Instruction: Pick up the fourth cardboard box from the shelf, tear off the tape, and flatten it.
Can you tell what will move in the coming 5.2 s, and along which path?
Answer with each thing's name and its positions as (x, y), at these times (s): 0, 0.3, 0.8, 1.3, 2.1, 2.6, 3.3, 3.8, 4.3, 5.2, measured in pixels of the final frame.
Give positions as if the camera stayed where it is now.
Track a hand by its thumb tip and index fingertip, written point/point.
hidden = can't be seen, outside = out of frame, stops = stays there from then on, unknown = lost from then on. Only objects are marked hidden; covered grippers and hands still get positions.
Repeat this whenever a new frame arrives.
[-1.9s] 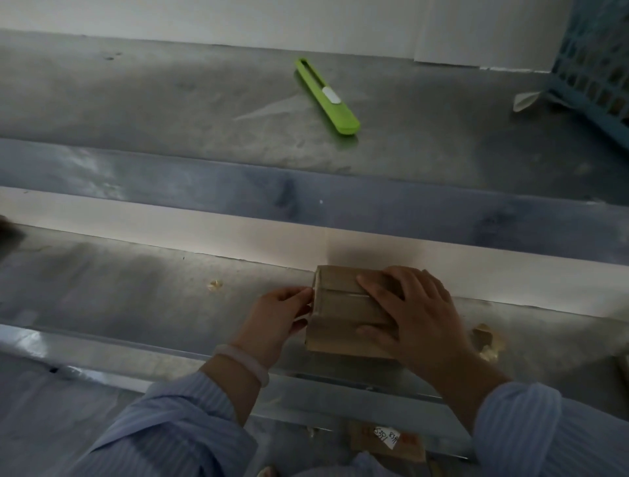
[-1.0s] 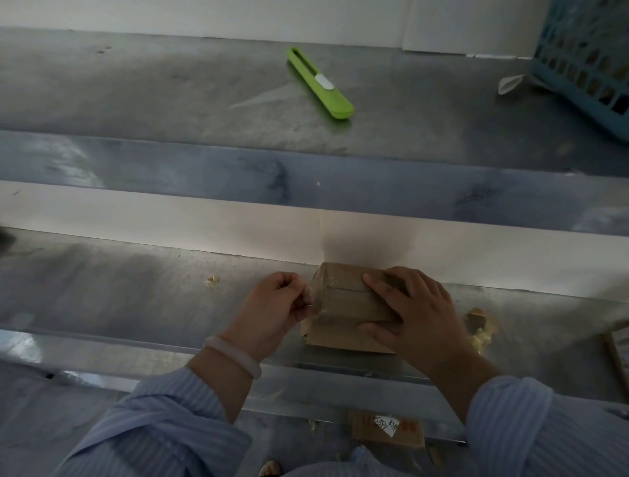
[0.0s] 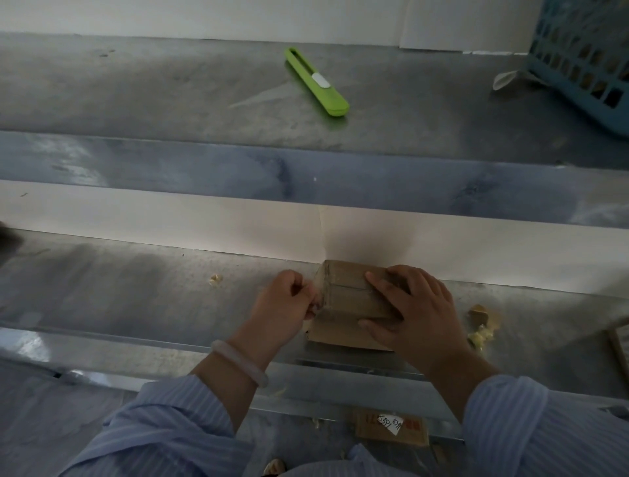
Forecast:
crumpled strip of clear packing tape: (316, 293) (316, 292) (311, 294) (320, 281) (345, 270) (343, 270) (339, 265) (351, 259) (361, 284) (382, 286)
left hand: (309, 285)/(312, 293) (310, 288)/(307, 280) (317, 305)/(314, 313) (313, 277)/(307, 273) (335, 251)/(334, 250) (338, 253)/(341, 245) (329, 252)/(325, 256) (342, 244)/(348, 246) (369, 274)/(369, 271) (373, 298)/(373, 286)
right hand: (363, 320)/(372, 275) (362, 317)/(371, 274) (361, 314)/(371, 273) (359, 317)/(370, 275) (360, 320)/(368, 279) (362, 322)/(369, 280) (363, 324)/(369, 280) (362, 326)/(365, 283) (368, 284)/(368, 273) (399, 286)/(390, 280)

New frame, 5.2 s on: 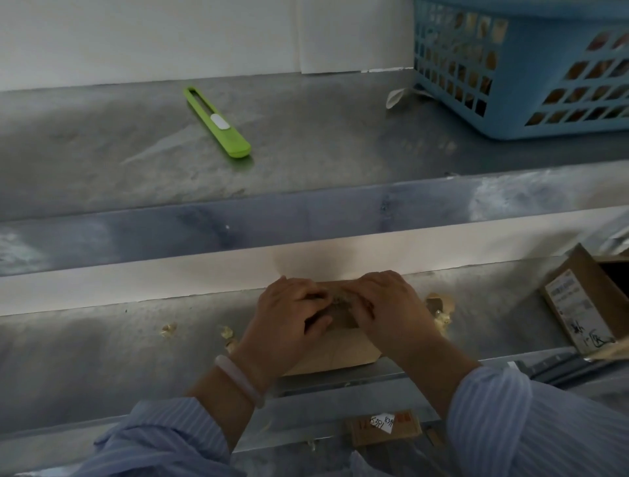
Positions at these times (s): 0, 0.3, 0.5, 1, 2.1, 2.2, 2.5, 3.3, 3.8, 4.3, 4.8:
crumpled strip of clear packing tape: (339, 299) (340, 303) (346, 302) (361, 296) (386, 295) (390, 304) (392, 297) (390, 301) (381, 306) (378, 307) (372, 312)
right hand: (353, 296)/(345, 291) (345, 300)/(352, 284) (356, 304)/(359, 297) (360, 298)/(361, 299) (378, 303)/(382, 304) (376, 307)/(377, 291) (403, 291)/(395, 288) (395, 300)/(400, 305) (415, 288)/(406, 288) (388, 322)/(389, 321) (386, 328)/(387, 332)

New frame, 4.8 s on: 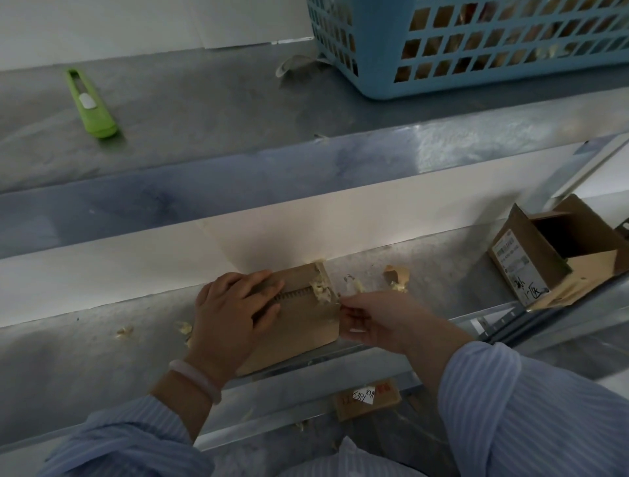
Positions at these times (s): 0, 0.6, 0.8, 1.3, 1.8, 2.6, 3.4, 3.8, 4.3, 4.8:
crumpled strip of clear packing tape: (323, 290) (319, 289) (319, 289) (324, 290) (330, 286) (322, 280) (334, 270) (333, 271) (359, 280) (351, 263)
left hand: (275, 301)/(277, 282) (270, 298)/(274, 281) (271, 298)/(274, 280) (273, 300)/(275, 283) (274, 301)/(276, 282) (275, 301)/(278, 283) (275, 304)/(281, 285) (276, 303)/(280, 285) (276, 302)/(282, 285) (278, 301)/(250, 273)
right hand: (337, 304)/(338, 308) (343, 296)/(336, 301) (338, 302)/(332, 297) (338, 305)/(338, 315) (343, 297)/(343, 300) (321, 286)/(324, 277) (339, 270)/(333, 255) (330, 274)/(331, 270) (351, 272)/(356, 269) (362, 256)/(362, 260)

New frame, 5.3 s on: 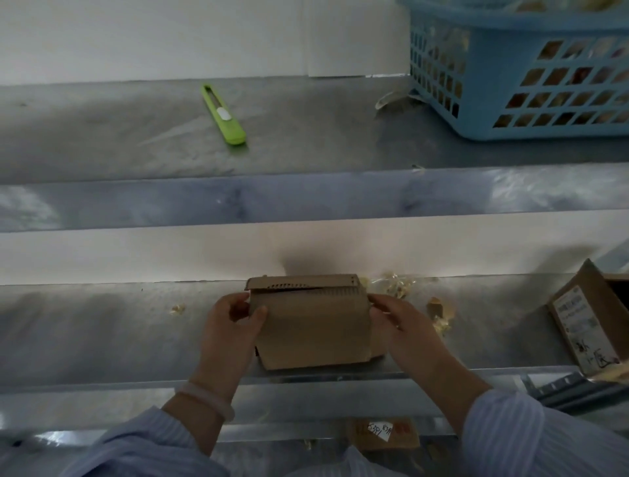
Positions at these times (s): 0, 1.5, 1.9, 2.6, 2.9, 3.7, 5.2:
small brown cardboard box with white and blue label: (313, 323) (330, 308) (343, 359) (322, 353) (318, 355) (228, 434) outside
left hand: (264, 304)/(252, 292) (268, 342)/(288, 289) (304, 415)/(318, 382) (315, 373)/(302, 333) (298, 366)/(290, 329) (161, 446)/(129, 443) outside
right hand: (370, 306)/(360, 291) (407, 320)/(392, 294) (387, 378)/(396, 335) (343, 363)/(359, 328) (362, 356)/(373, 326) (304, 382)/(314, 382) outside

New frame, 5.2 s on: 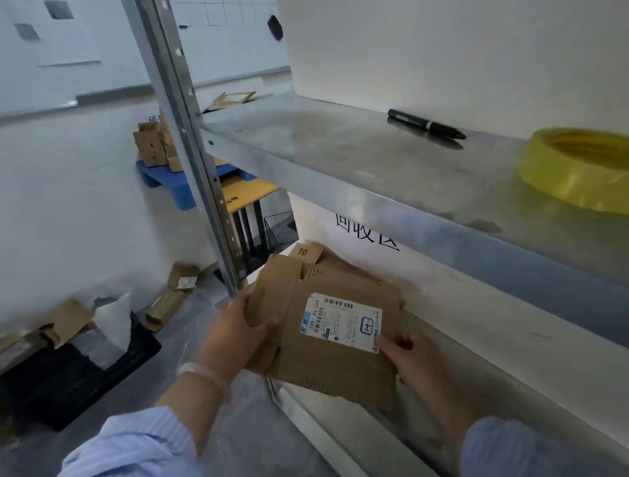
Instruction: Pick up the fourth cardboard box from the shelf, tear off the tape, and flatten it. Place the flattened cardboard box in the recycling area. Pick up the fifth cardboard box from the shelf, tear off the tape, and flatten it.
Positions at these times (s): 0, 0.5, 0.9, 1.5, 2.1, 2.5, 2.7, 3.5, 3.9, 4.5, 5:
small brown cardboard box with white and blue label: (324, 329) (304, 277) (301, 283) hidden hidden hidden hidden hidden hidden hidden hidden
left hand: (278, 318)/(249, 294) (280, 267)/(273, 242) (382, 318)/(401, 291) unknown
right hand: (373, 334)/(387, 340) (352, 303)/(362, 307) (411, 366)/(454, 347) unknown

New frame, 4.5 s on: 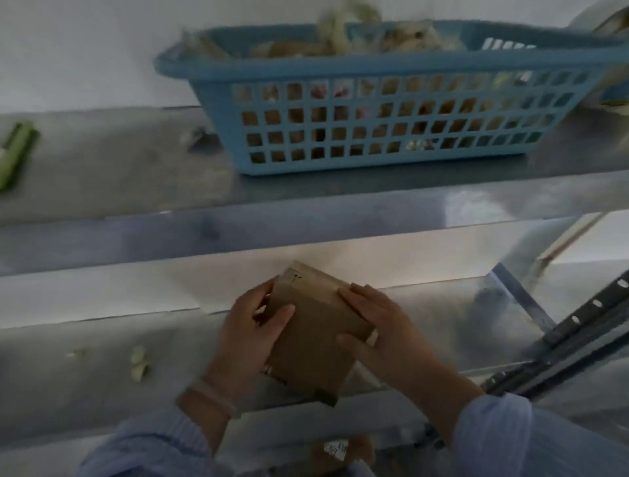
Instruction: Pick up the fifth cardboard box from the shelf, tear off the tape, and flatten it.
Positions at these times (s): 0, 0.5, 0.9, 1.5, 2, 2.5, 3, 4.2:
open brown cardboard box with handwritten label: (313, 331) (253, 344) (245, 337) (228, 363) stops
left hand: (294, 303)/(284, 277) (206, 340)/(202, 321) (200, 322)/(206, 305) (195, 345)/(199, 321) (190, 347)/(185, 309) (175, 366)/(169, 363) (179, 373)/(170, 381) (172, 341)/(169, 340)
right hand: (337, 336)/(341, 286) (272, 346)/(254, 321) (251, 344)/(270, 285) (243, 352)/(264, 317) (255, 346)/(273, 302) (199, 369)/(202, 328) (203, 369)/(204, 324) (197, 375)/(203, 328)

